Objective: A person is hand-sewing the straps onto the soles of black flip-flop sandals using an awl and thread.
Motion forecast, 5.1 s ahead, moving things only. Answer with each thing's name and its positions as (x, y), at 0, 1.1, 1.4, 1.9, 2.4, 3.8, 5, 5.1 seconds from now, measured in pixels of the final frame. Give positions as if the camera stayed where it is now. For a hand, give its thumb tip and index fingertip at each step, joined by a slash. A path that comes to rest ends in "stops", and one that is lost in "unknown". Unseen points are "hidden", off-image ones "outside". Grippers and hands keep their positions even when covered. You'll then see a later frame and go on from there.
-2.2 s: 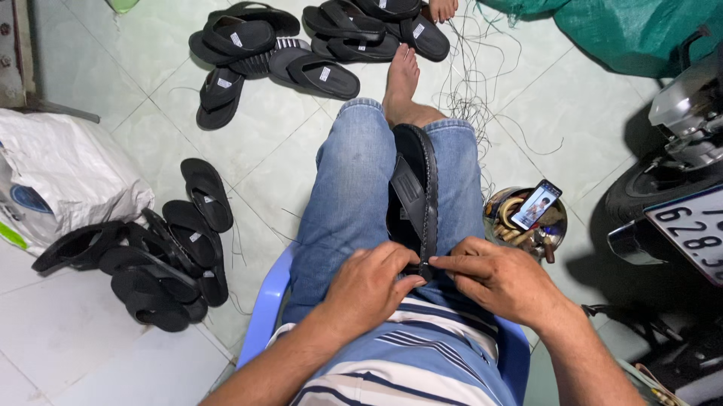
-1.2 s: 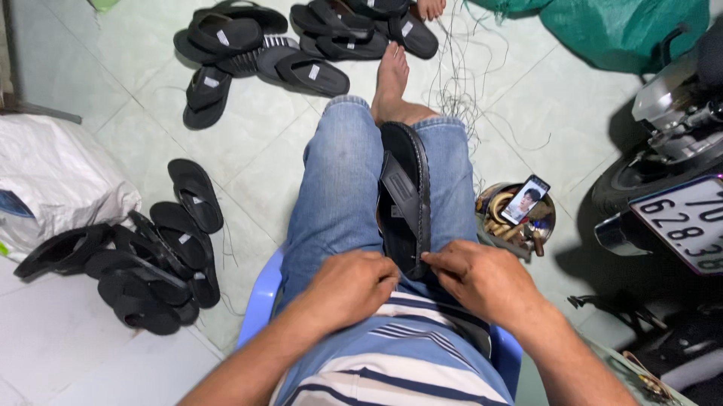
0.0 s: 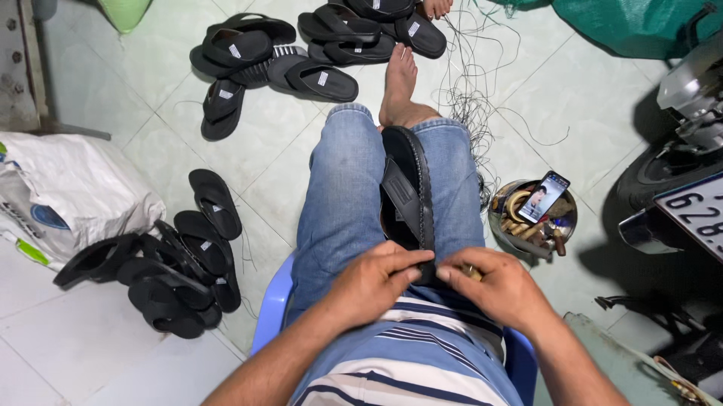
wooden-handled sewing awl: (465, 272) (462, 266) (430, 274) (566, 219) (462, 264) (449, 263) stops
left hand: (414, 280)/(432, 261) (407, 292)/(407, 249) (407, 274)/(403, 250) (373, 282)/(390, 273) (395, 272)/(418, 285) (419, 276)/(415, 265) (416, 277)/(420, 280) (425, 266)/(432, 261)
right hand: (443, 282)/(441, 271) (443, 273)/(445, 286) (414, 278)/(409, 271) (552, 209)/(567, 196) (438, 268)/(436, 263) (452, 275)/(435, 266) (442, 276)/(433, 269) (441, 276)/(432, 266)

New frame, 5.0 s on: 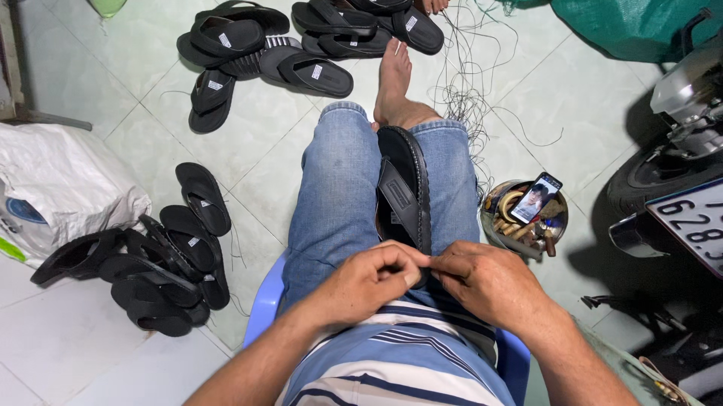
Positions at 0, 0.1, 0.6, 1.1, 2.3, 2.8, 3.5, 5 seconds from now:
wooden-handled sewing awl: (447, 273) (448, 273) (461, 274) (459, 270) (435, 263) (466, 265) (467, 269) (445, 265)
left hand: (413, 285)/(417, 287) (423, 273)/(429, 268) (408, 265)/(430, 253) (397, 284)/(404, 244) (391, 261)/(399, 258) (384, 261)/(398, 265) (404, 282)/(403, 261) (418, 273)/(417, 269)
right hand: (439, 282)/(429, 274) (438, 282)/(428, 272) (476, 298)/(440, 265) (436, 284)/(434, 269) (411, 272)/(412, 270) (444, 269)/(441, 239) (443, 278)/(435, 274) (452, 285)/(433, 272)

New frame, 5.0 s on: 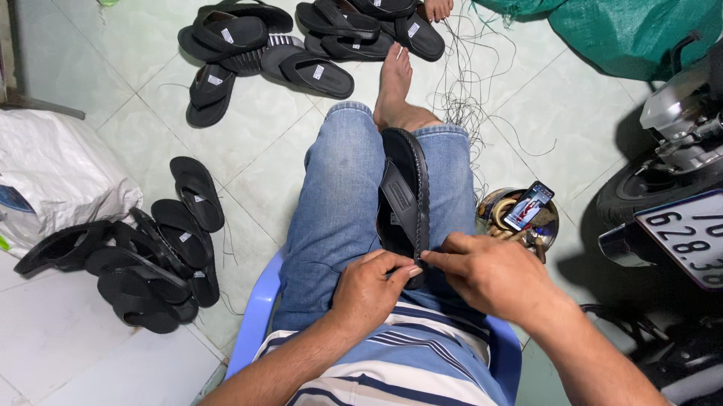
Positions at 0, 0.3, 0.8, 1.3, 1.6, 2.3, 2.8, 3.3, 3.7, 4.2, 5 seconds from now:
wooden-handled sewing awl: (443, 265) (442, 264) (445, 267) (444, 266) (475, 266) (424, 267) (463, 247) (462, 258) (460, 263) (454, 264) (449, 261)
left hand: (416, 273)/(414, 268) (418, 271)/(418, 266) (398, 287)/(400, 284) (405, 273)/(420, 243) (407, 259)/(426, 238) (404, 274)/(399, 248) (399, 274)/(395, 273) (399, 267)/(389, 273) (397, 259)/(404, 250) (390, 265)/(401, 262) (412, 269)/(412, 264)
right hand: (449, 285)/(430, 272) (440, 277)/(428, 266) (437, 275)/(428, 267) (437, 278)/(424, 265) (456, 284)/(447, 243) (405, 277)/(403, 267) (450, 263)/(453, 232) (440, 267)/(433, 259) (434, 268)/(431, 263) (433, 269)/(419, 258) (447, 271)/(431, 262)

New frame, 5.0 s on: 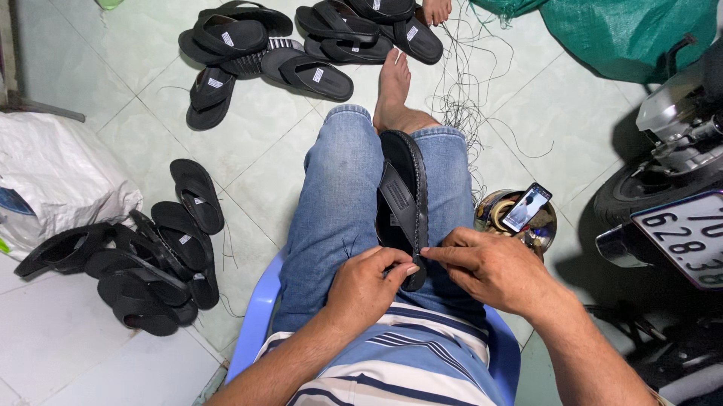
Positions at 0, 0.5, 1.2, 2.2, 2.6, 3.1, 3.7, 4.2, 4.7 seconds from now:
black flip-flop sandal: (402, 208) (402, 206) (404, 207) (403, 209) (402, 213) (401, 211) (368, 209) (366, 206) (366, 200)
wooden-handled sewing awl: (447, 262) (447, 260) (446, 265) (460, 265) (604, 272) (482, 268) (415, 256) (400, 252) (393, 251)
left hand: (412, 270)/(411, 265) (417, 269)/(419, 265) (413, 273)/(421, 265) (416, 279)/(421, 242) (395, 264)/(403, 261) (437, 299)/(398, 249) (360, 270)/(354, 245) (359, 271)/(354, 256) (361, 272)/(352, 273)
right hand: (446, 272)/(430, 262) (442, 271)/(430, 260) (433, 274)/(424, 264) (446, 271)/(453, 226) (631, 254)/(680, 210) (463, 269)/(455, 250) (407, 268)/(393, 252) (395, 262)/(380, 248) (394, 256)/(372, 245)

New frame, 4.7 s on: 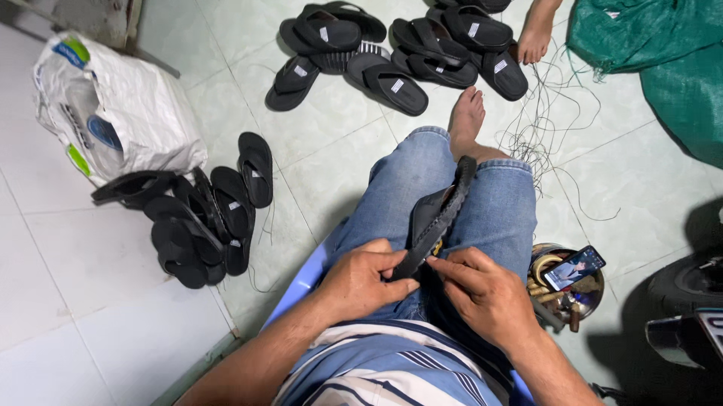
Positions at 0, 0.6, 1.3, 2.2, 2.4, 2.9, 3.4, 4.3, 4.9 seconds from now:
black flip-flop sandal: (436, 221) (442, 219) (440, 219) (458, 239) (442, 238) (438, 236) (449, 237) (442, 234) (440, 234)
wooden-handled sewing awl: (450, 277) (455, 278) (454, 273) (464, 294) (450, 288) (451, 284) (465, 293) (452, 287) (446, 283)
left hand: (415, 289)/(406, 288) (419, 294)/(416, 281) (418, 293)/(410, 279) (386, 287)/(387, 268) (383, 281)/(386, 276) (376, 296)/(375, 297) (416, 300)/(419, 273) (397, 280)/(403, 281) (403, 276)/(405, 258)
right hand: (449, 283)/(430, 266) (442, 277)/(434, 268) (432, 268)/(435, 265) (448, 299)/(450, 285) (435, 297)/(430, 279) (433, 291)/(427, 276) (449, 299)/(443, 285) (437, 292)/(431, 279) (429, 287)/(425, 276)

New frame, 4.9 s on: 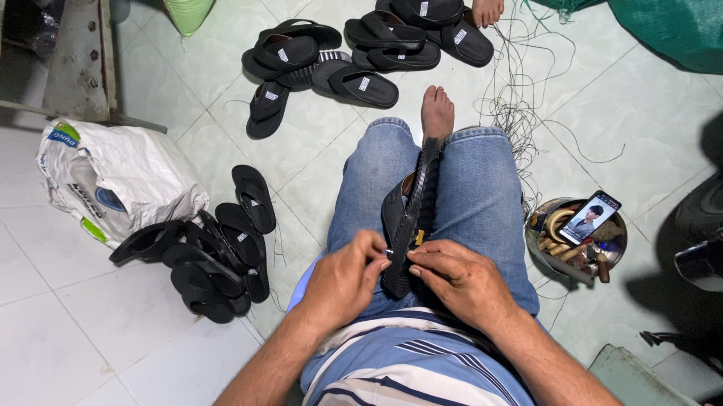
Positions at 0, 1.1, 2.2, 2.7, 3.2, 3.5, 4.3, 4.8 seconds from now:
black flip-flop sandal: (411, 219) (414, 212) (408, 211) (374, 193) (239, 214) (234, 268) (217, 287) (217, 287)
wooden-handled sewing awl: (429, 265) (468, 274) outside (541, 237) (545, 226) (541, 225) hidden hidden
left hand: (385, 268)/(382, 250) (415, 288)/(401, 248) (405, 277)/(390, 239) (320, 255)/(320, 223) (182, 252)/(187, 242) (202, 291)/(199, 285) (296, 213)/(299, 209) (287, 106)/(278, 94)
right hand: (414, 273)/(408, 263) (474, 301)/(452, 256) outside (534, 249)/(536, 219) (540, 234)/(541, 214) (533, 226)/(536, 208) unknown

